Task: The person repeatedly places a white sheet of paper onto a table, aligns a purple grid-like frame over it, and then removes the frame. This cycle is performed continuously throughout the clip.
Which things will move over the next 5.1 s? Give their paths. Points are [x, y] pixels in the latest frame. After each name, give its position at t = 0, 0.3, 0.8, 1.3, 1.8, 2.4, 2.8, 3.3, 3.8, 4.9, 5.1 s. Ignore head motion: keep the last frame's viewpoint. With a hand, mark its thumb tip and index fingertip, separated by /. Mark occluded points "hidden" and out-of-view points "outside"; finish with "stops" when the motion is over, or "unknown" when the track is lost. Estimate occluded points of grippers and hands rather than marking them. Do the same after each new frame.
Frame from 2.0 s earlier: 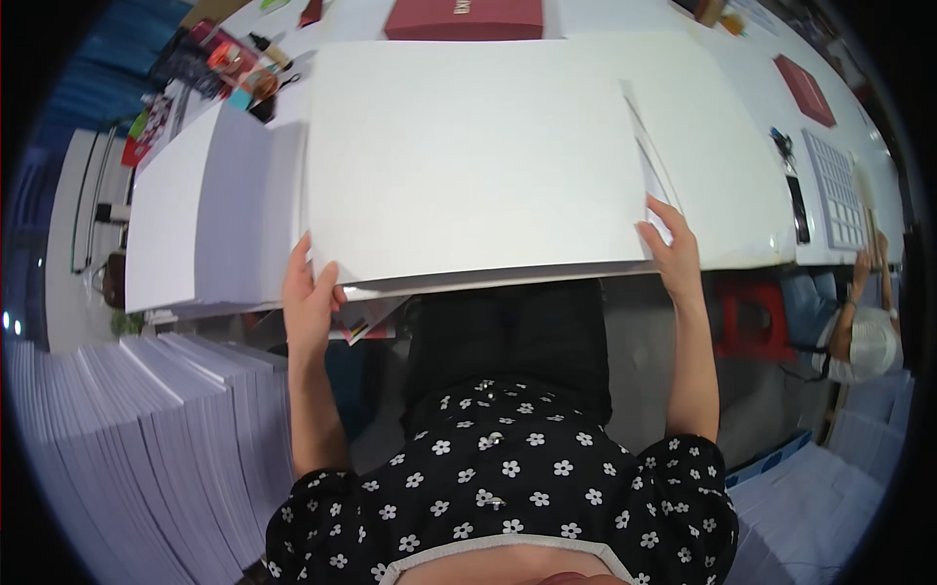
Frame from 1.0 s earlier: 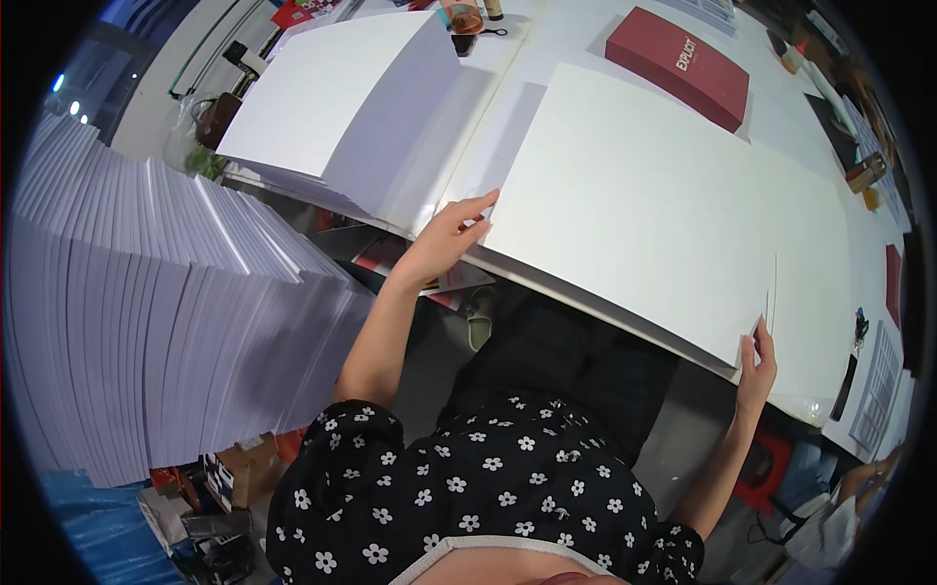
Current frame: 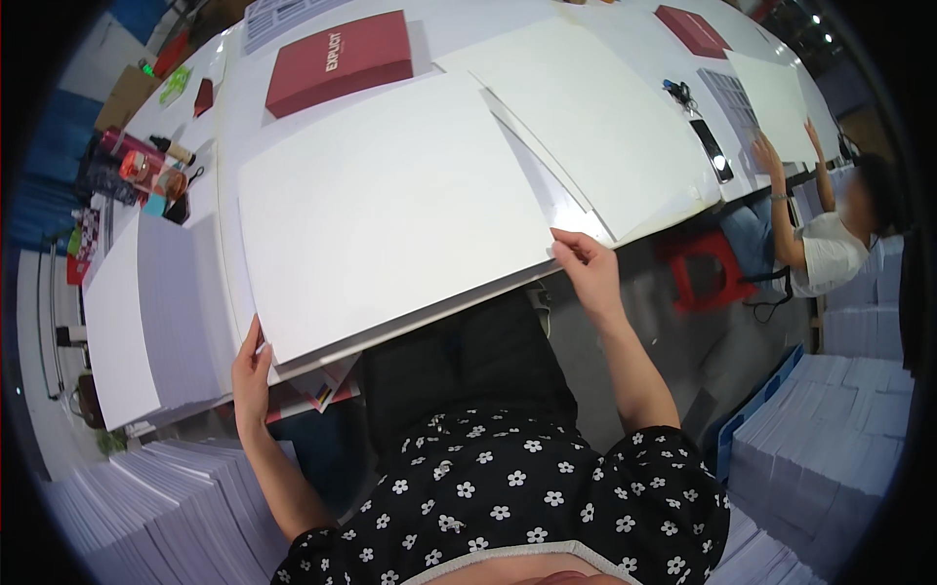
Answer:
left hand: [267, 347]/[257, 317] [264, 341]/[254, 315] [252, 290]/[248, 273] [261, 243]/[249, 220] [264, 195]/[253, 180] [315, 166]/[297, 143] [276, 285]/[254, 255] [434, 362]/[423, 305] [219, 310]/[211, 295] [248, 297]/[234, 285] [249, 297]/[234, 285]
right hand: [555, 245]/[552, 231] [546, 248]/[545, 224] [495, 176]/[496, 144] [480, 128]/[487, 99] [472, 109]/[479, 86] [416, 126]/[429, 86] [511, 237]/[511, 175] [450, 358]/[445, 290] [640, 113]/[666, 109] [593, 159]/[618, 134] [633, 105]/[663, 98]

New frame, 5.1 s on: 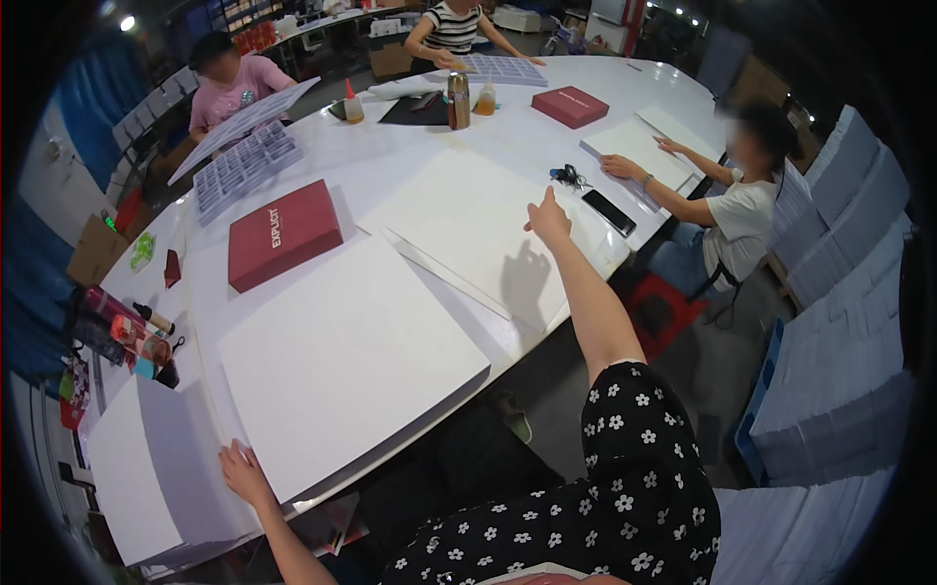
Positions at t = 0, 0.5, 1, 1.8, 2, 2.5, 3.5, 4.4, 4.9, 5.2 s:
purple grid frame: [242, 126] [242, 126] [242, 126] [242, 126] [242, 126] [285, 226] [282, 395] [341, 365] [353, 349] [352, 349]
left hand: [246, 453]/[231, 442] [247, 454]/[233, 444] [249, 452]/[234, 443] [256, 451]/[239, 442] [255, 454]/[239, 445] [258, 455]/[240, 447] [257, 445]/[240, 437] [297, 500]/[273, 487] [289, 502]/[276, 502] [290, 501]/[270, 505]
right hand: [528, 211]/[552, 192] [471, 312]/[476, 287] [478, 299]/[493, 265] [429, 226]/[433, 215] [351, 253]/[337, 224] [329, 269]/[281, 240] [386, 433]/[315, 416] [492, 385]/[494, 347] [486, 389]/[491, 357] [485, 389]/[491, 359]

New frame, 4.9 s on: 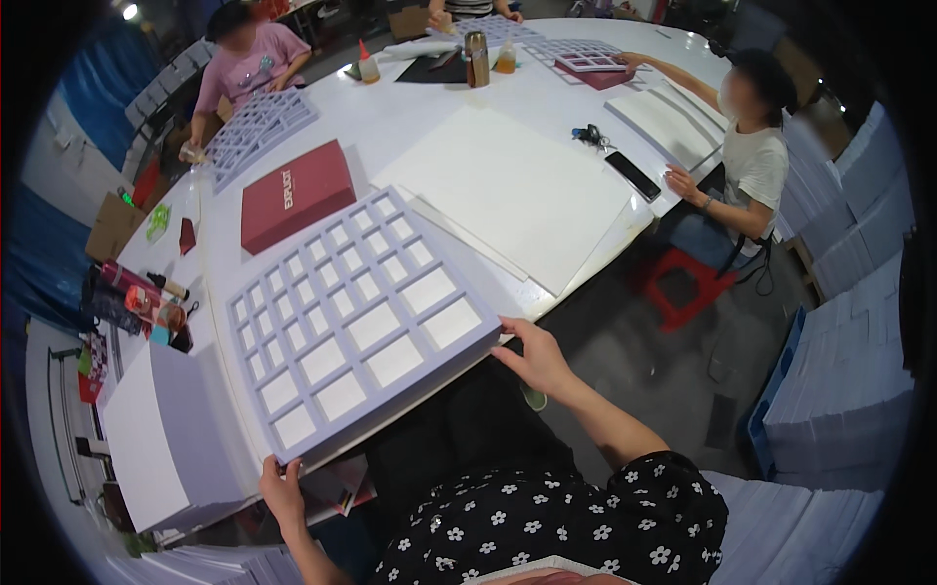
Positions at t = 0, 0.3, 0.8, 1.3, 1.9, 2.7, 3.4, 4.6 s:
large white paper sheet: [512, 190] [512, 190] [512, 190] [513, 188] [516, 202] [444, 179] [318, 306] [335, 319]
left hand: [295, 462]/[283, 462] [297, 462]/[277, 466] [267, 465]/[259, 455] [250, 468]/[259, 477] [240, 464]/[255, 469] [222, 461]/[226, 441] [249, 454]/[232, 429] [265, 451]/[251, 429]
right hand: [495, 351]/[502, 318] [493, 351]/[501, 321] [535, 288]/[554, 264] [557, 288]/[558, 287] [580, 301]/[581, 310] [522, 284]/[511, 272] [478, 307]/[476, 284] [485, 312]/[477, 280]

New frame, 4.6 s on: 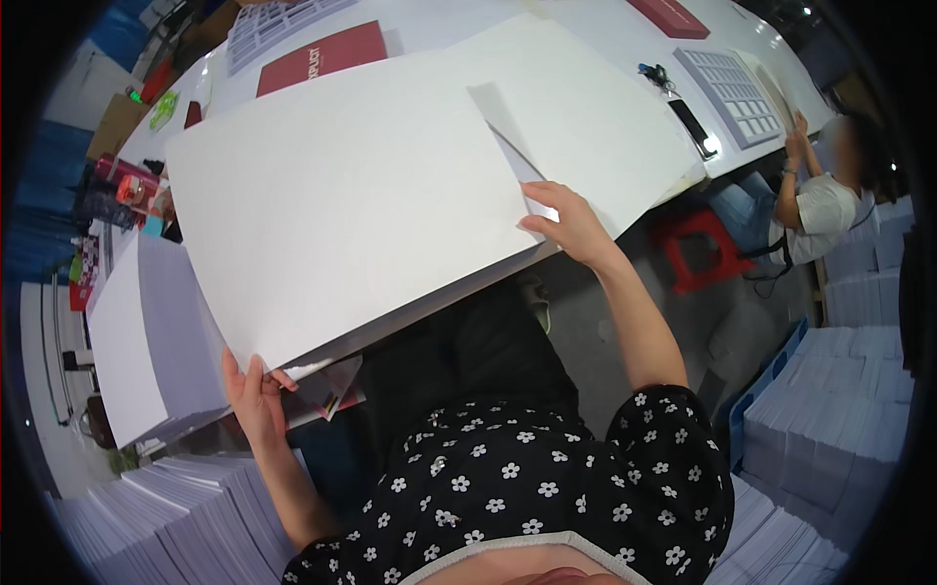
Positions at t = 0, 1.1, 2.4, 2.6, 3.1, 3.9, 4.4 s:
large white paper sheet: [351, 205] [329, 213] [321, 238] [321, 242] [322, 243] [337, 232] [372, 215]
left hand: [253, 355]/[239, 328] [262, 351]/[250, 326] [273, 347]/[257, 322] [273, 345]/[260, 321] [276, 345]/[263, 321] [278, 344]/[266, 323] [267, 351]/[255, 321]
right hand: [524, 223]/[521, 187] [478, 304]/[478, 251] [464, 307]/[440, 279] [465, 306]/[441, 278] [466, 301]/[440, 276] [463, 308]/[440, 277] [509, 259]/[526, 220]

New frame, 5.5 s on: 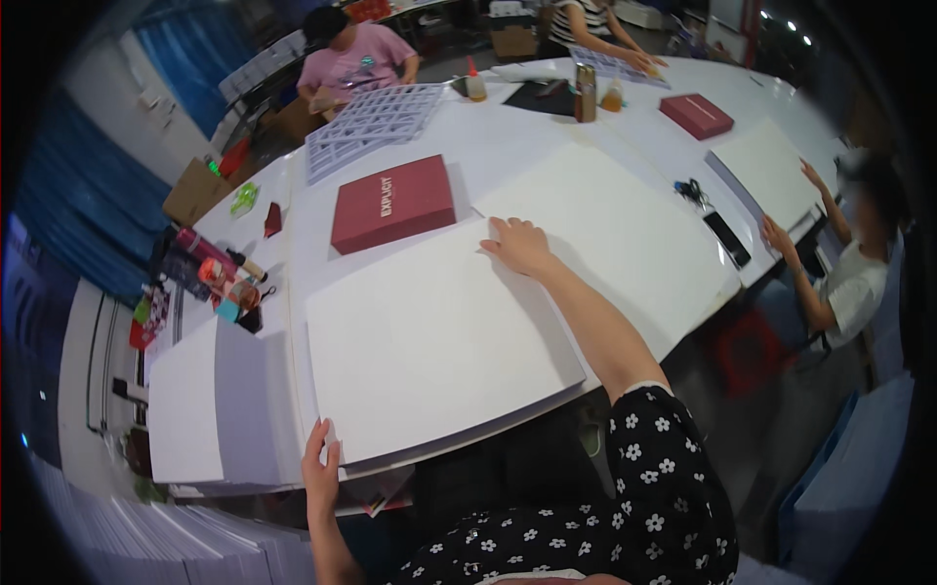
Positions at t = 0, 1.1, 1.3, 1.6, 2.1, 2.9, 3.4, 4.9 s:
purple grid frame: [373, 124] [373, 124] [373, 124] [373, 124] [373, 124] [373, 124] [381, 189] [410, 335]
left hand: [336, 444]/[327, 422] [356, 437]/[340, 409] [356, 434]/[341, 410] [353, 444]/[344, 424] [349, 446]/[338, 427] [321, 433]/[317, 422] [333, 440]/[326, 431] [329, 430]/[324, 422]
right hand: [484, 243]/[499, 222] [333, 312]/[327, 290] [341, 352]/[327, 329] [376, 443]/[345, 427] [496, 437]/[465, 413] [481, 247]/[468, 224] [418, 230]/[380, 197] [454, 429]/[400, 390]

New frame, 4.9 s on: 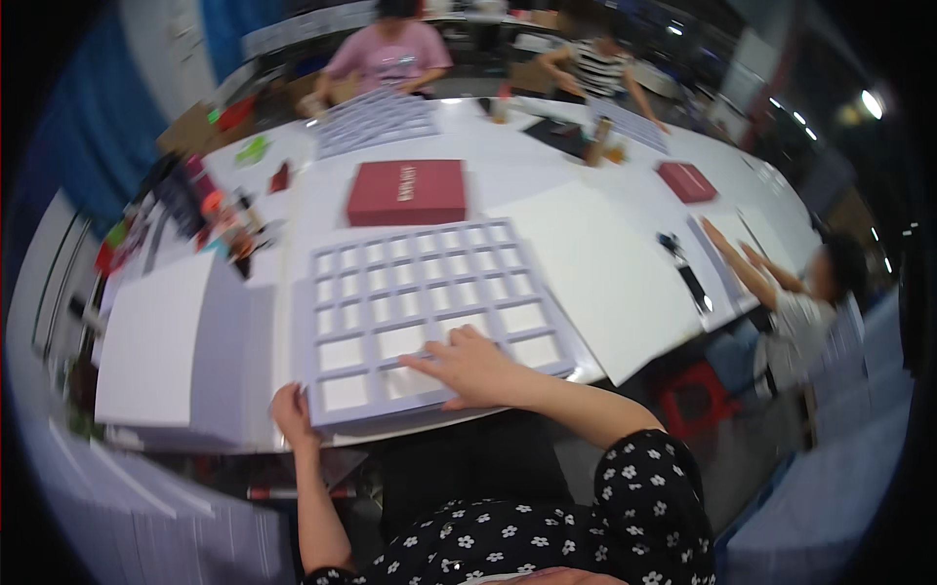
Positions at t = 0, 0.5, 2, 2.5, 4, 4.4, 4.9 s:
purple grid frame: [427, 309] [453, 308] [451, 309] [448, 310] [440, 312] stops
large white paper sheet: [600, 271] [600, 271] [600, 271] [600, 271] [610, 290] [615, 277] [458, 246]
left hand: [303, 394]/[300, 385] [284, 385]/[288, 379] [324, 422]/[307, 402] [324, 423]/[309, 408] [262, 414]/[279, 425] [286, 407]/[278, 399] [233, 372]/[288, 345]
right hand: [451, 405]/[410, 357] [616, 325]/[626, 301] [566, 379]/[574, 372] [571, 378]/[581, 376] [646, 395]/[658, 392] [646, 383]/[646, 375] [613, 355]/[604, 343]

